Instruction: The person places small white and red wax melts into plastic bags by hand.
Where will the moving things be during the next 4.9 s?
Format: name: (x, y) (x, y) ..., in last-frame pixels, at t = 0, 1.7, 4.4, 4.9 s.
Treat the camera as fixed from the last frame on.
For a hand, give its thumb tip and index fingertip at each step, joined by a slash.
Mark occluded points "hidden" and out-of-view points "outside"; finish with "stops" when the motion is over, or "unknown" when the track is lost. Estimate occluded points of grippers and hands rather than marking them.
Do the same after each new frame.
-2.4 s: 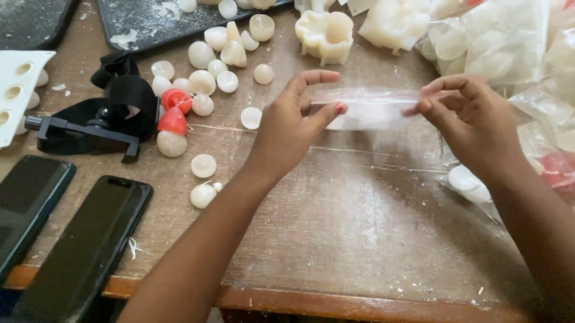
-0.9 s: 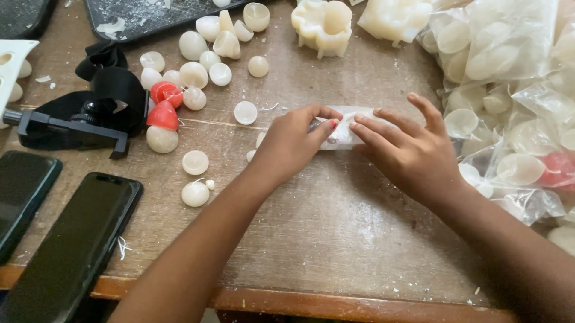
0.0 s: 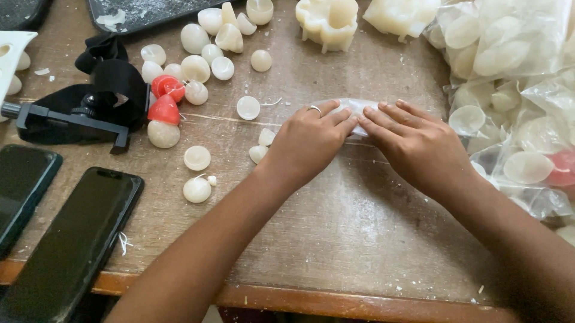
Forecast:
left hand: (341, 130)/(353, 117) (364, 156)/(374, 124) unknown
right hand: (375, 135)/(361, 121) outside (453, 306)/(453, 309) (463, 294)/(467, 290)

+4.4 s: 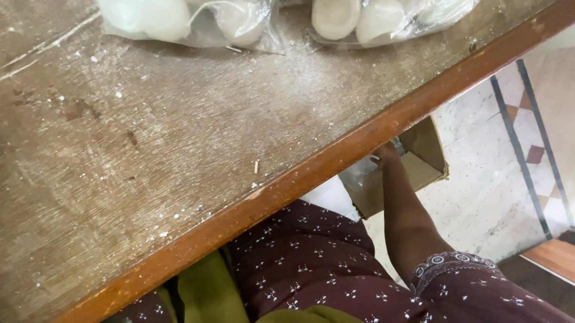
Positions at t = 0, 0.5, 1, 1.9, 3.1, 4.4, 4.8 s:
clear plastic zip bag: hidden hidden (438, 158) outside outside outside outside
right hand: (374, 136)/(376, 137) (377, 122)/(381, 115) (496, 150)/(488, 146) outside outside (68, 75)/(0, 59) outside

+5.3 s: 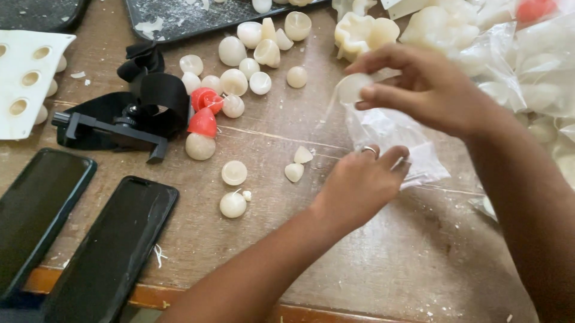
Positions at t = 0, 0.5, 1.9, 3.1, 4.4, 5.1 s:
clear plastic zip bag: (394, 144) (378, 118) (377, 129) (364, 115) (386, 132) (375, 133)
round white wax melt: (296, 77) (296, 77) (375, 68) hidden hidden hidden
round white wax melt: (234, 172) (234, 172) (234, 172) (234, 172) (378, 134) hidden
left hand: (383, 171)/(402, 155) (373, 162)/(396, 122) (371, 168)/(392, 145) (402, 171)/(400, 146) (371, 163)/(397, 122) (396, 197)/(396, 198)
right hand: (363, 92)/(351, 73) (401, 164)/(410, 139) (379, 86)/(368, 56) (309, 165)/(259, 156) (407, 161)/(415, 143) (314, 193)/(276, 180)

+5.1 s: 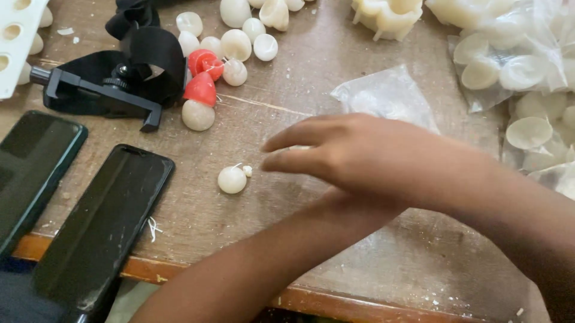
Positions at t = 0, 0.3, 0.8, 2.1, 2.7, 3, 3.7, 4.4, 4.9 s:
clear plastic zip bag: (386, 103) (389, 115) (387, 108) (465, 97) (450, 104) (434, 119) (413, 123) (409, 127) (408, 128)
domed white wax melt: (232, 179) (224, 185) (457, 116) hidden hidden hidden hidden hidden hidden
left hand: (403, 174)/(403, 176) (423, 191)/(416, 144) (383, 149)/(414, 115) (427, 93)/(413, 80) (425, 110)/(424, 86) (419, 121)/(400, 106) (407, 129)/(407, 106) (400, 138)/(413, 135) (404, 135)/(411, 131)
right hand: (313, 161)/(272, 145) (252, 186)/(222, 191) (461, 145)/(451, 102) (533, 106)/(543, 100) (495, 123)/(502, 94) (487, 126)/(498, 114) (432, 145)/(436, 127) (450, 150)/(428, 134) (441, 148)/(430, 132)

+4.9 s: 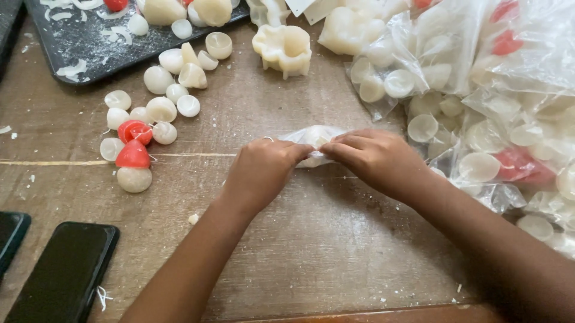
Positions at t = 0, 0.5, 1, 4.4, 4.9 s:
clear plastic zip bag: (312, 145) (419, 134) (546, 121) hidden hidden
left hand: (304, 153)/(311, 149) (320, 163)/(317, 128) (310, 174)/(313, 145) unknown

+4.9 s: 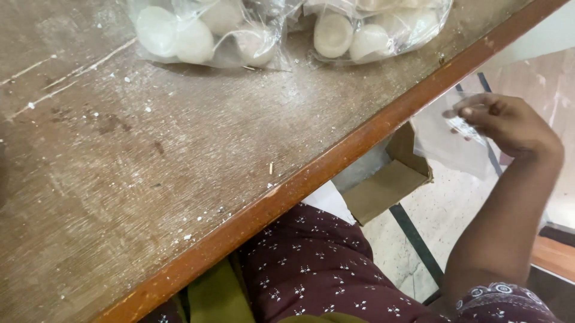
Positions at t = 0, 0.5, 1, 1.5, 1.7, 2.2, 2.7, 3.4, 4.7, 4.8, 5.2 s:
clear plastic zip bag: (451, 135) (328, 133) outside outside outside outside outside (44, 75) (20, 87) (26, 83) (16, 72)

